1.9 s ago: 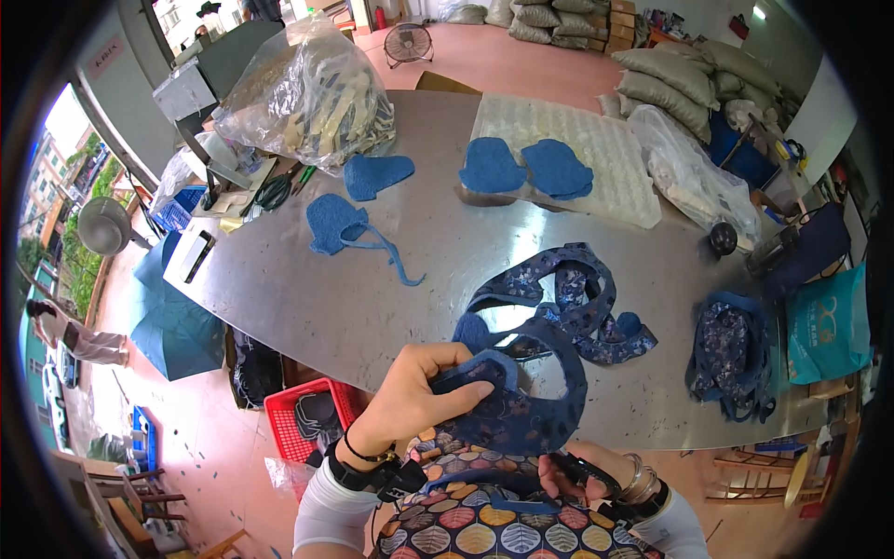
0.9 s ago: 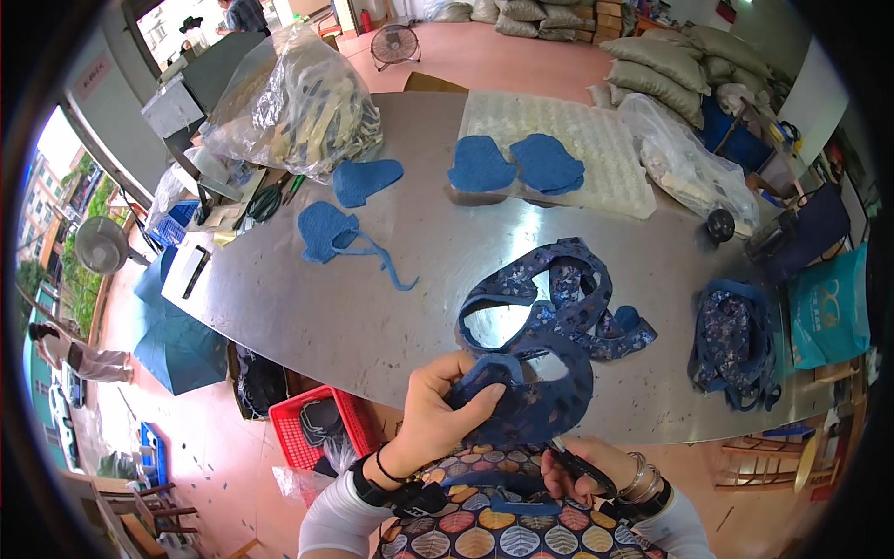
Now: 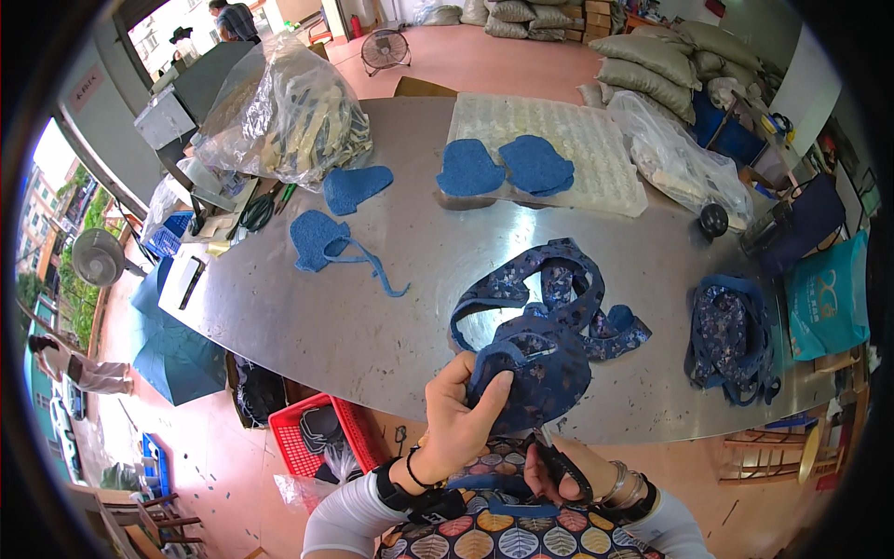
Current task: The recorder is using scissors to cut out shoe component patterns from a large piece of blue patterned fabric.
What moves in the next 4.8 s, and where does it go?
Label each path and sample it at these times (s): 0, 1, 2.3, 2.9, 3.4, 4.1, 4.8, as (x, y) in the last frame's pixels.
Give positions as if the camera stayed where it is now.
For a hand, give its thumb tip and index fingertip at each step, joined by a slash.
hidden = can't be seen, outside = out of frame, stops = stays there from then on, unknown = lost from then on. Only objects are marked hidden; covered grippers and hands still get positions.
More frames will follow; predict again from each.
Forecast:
navy floral fabric shoe upper: (538, 380) (542, 386) (534, 424) (532, 428) (534, 427) (537, 421) (539, 404)
black-handled scissors: (549, 451) (551, 449) (566, 443) (567, 440) (566, 438) (570, 427) (564, 456)
left hand: (506, 374)/(501, 381) (507, 380)/(511, 377) (514, 401)/(514, 403) (504, 410)/(517, 402) (509, 419)/(524, 410) (511, 405)/(514, 400) (503, 397)/(498, 391)
right hand: (563, 480)/(524, 464) (567, 488)/(535, 458) (563, 487)/(560, 472) (565, 491)/(553, 463) (551, 458)/(547, 463) (571, 468)/(548, 471) (555, 467)/(544, 471)

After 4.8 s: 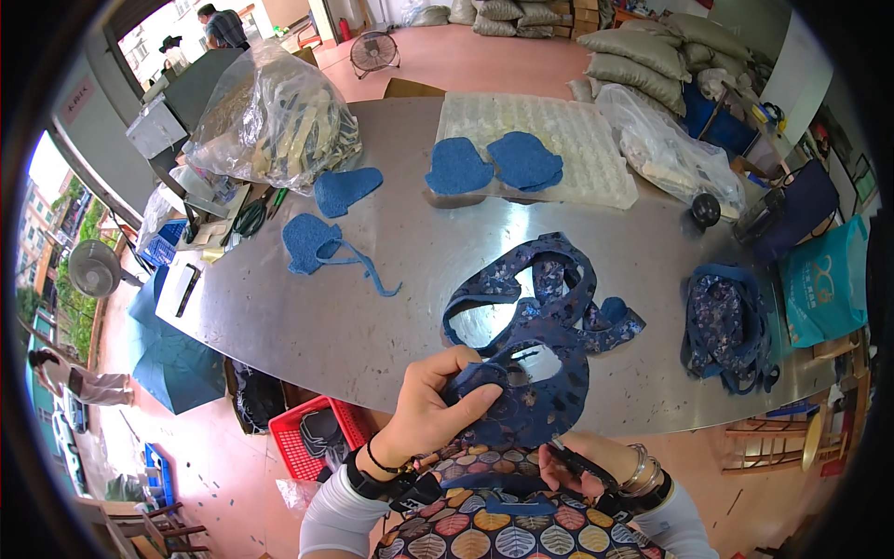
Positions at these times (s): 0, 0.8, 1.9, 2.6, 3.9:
navy floral fabric shoe upper: (531, 397) (540, 376) (543, 383) (541, 396) (531, 434)
left hand: (494, 391)/(489, 386) (509, 377)/(499, 379) (512, 381)/(496, 383) (515, 386)/(499, 385) (502, 406)/(488, 405)
right hand: (552, 461)/(541, 466) (543, 430)/(532, 462) (554, 449)/(521, 452) (575, 476)/(526, 456) (554, 496)/(529, 469)

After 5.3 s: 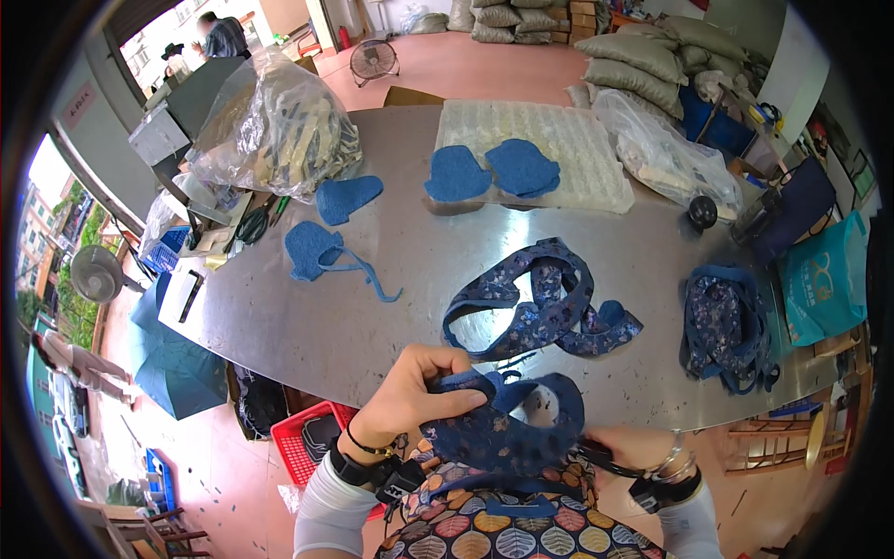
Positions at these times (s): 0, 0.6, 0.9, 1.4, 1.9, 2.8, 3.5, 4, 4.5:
navy floral fabric shoe upper: (503, 429) (512, 422) (512, 387) (488, 400) (485, 400) (484, 385) (481, 383) (492, 380) (502, 378)
black-handled scissors: (584, 449) (583, 372) (576, 362) (564, 389) (533, 419) (539, 420) (552, 430) stops
left hand: (481, 396)/(468, 400) (519, 401)/(506, 398) (441, 366)/(438, 365) (493, 373)/(496, 358) (492, 374)/(484, 354) (500, 374)/(488, 337) (500, 376)/(496, 333) (511, 382)/(503, 316) (517, 377)/(505, 314)
right hand: (588, 491)/(583, 459) (538, 441)/(553, 398) (519, 401)/(549, 383) (552, 479)/(526, 412) (562, 499)/(504, 429) (565, 504)/(528, 443) (579, 501)/(546, 454) (578, 499)/(541, 450) (587, 495)/(548, 453)

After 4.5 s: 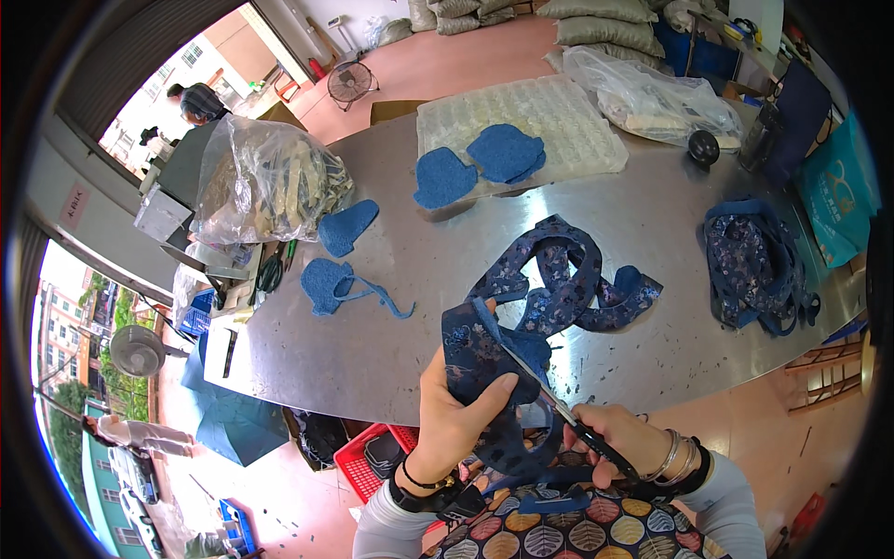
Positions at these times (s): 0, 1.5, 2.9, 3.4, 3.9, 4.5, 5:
navy floral fabric shoe upper: (500, 380) (515, 376) (515, 360) (509, 361) (513, 365) (521, 365) (510, 358)
left hand: (514, 377)/(492, 316) (502, 364)/(493, 312) (512, 365)/(493, 298) (508, 363)/(470, 297) (513, 369)/(468, 302) (487, 353)/(493, 299) (519, 370)/(493, 291)
right hand: (603, 488)/(573, 443) (604, 487)/(573, 441) (599, 488)/(563, 432) (598, 470)/(560, 438) (611, 481)/(553, 430) (606, 491)/(579, 442) (605, 465)/(560, 435)

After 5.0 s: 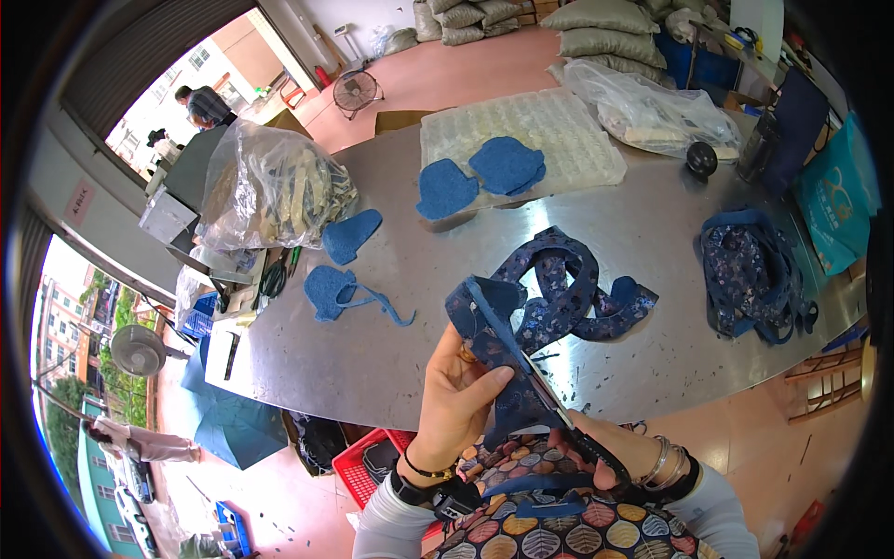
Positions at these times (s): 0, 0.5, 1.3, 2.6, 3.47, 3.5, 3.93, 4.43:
left hand: (514, 374)/(490, 299) (517, 376)/(485, 314) (519, 381)/(488, 308) (511, 368)/(496, 309) (523, 376)/(507, 318) (523, 376)/(507, 318) (525, 377)/(505, 313) (498, 358)/(493, 314)
right hand: (597, 468)/(556, 440) (595, 476)/(551, 437) (596, 491)/(566, 441) (580, 482)/(560, 441) (590, 489)/(556, 432) stops

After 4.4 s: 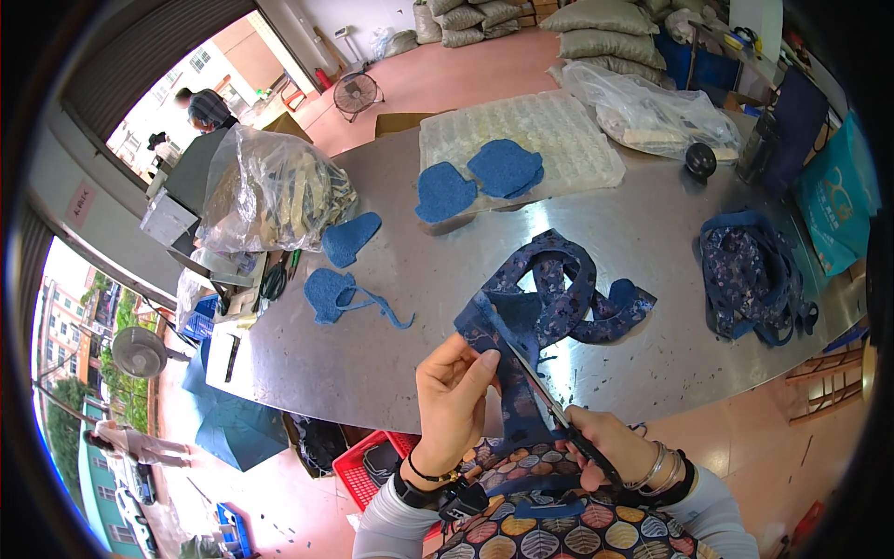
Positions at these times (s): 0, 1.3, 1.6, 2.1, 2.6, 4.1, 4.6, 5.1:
navy floral fabric shoe upper: (514, 369) (518, 374) (521, 384) (524, 397) (520, 396) (524, 393) stops
left hand: (493, 362)/(489, 318) (499, 359)/(499, 323) (500, 357)/(503, 328) (507, 370)/(499, 323) (490, 359)/(491, 319) (508, 373)/(498, 315) (502, 362)/(497, 314) (516, 367)/(507, 320)
right hand: (580, 491)/(558, 435) (568, 488)/(564, 435) (561, 488)/(556, 437) (575, 495)/(552, 431) (571, 496)/(554, 434) (575, 504)/(556, 441) (576, 488)/(553, 442) (588, 495)/(555, 433)

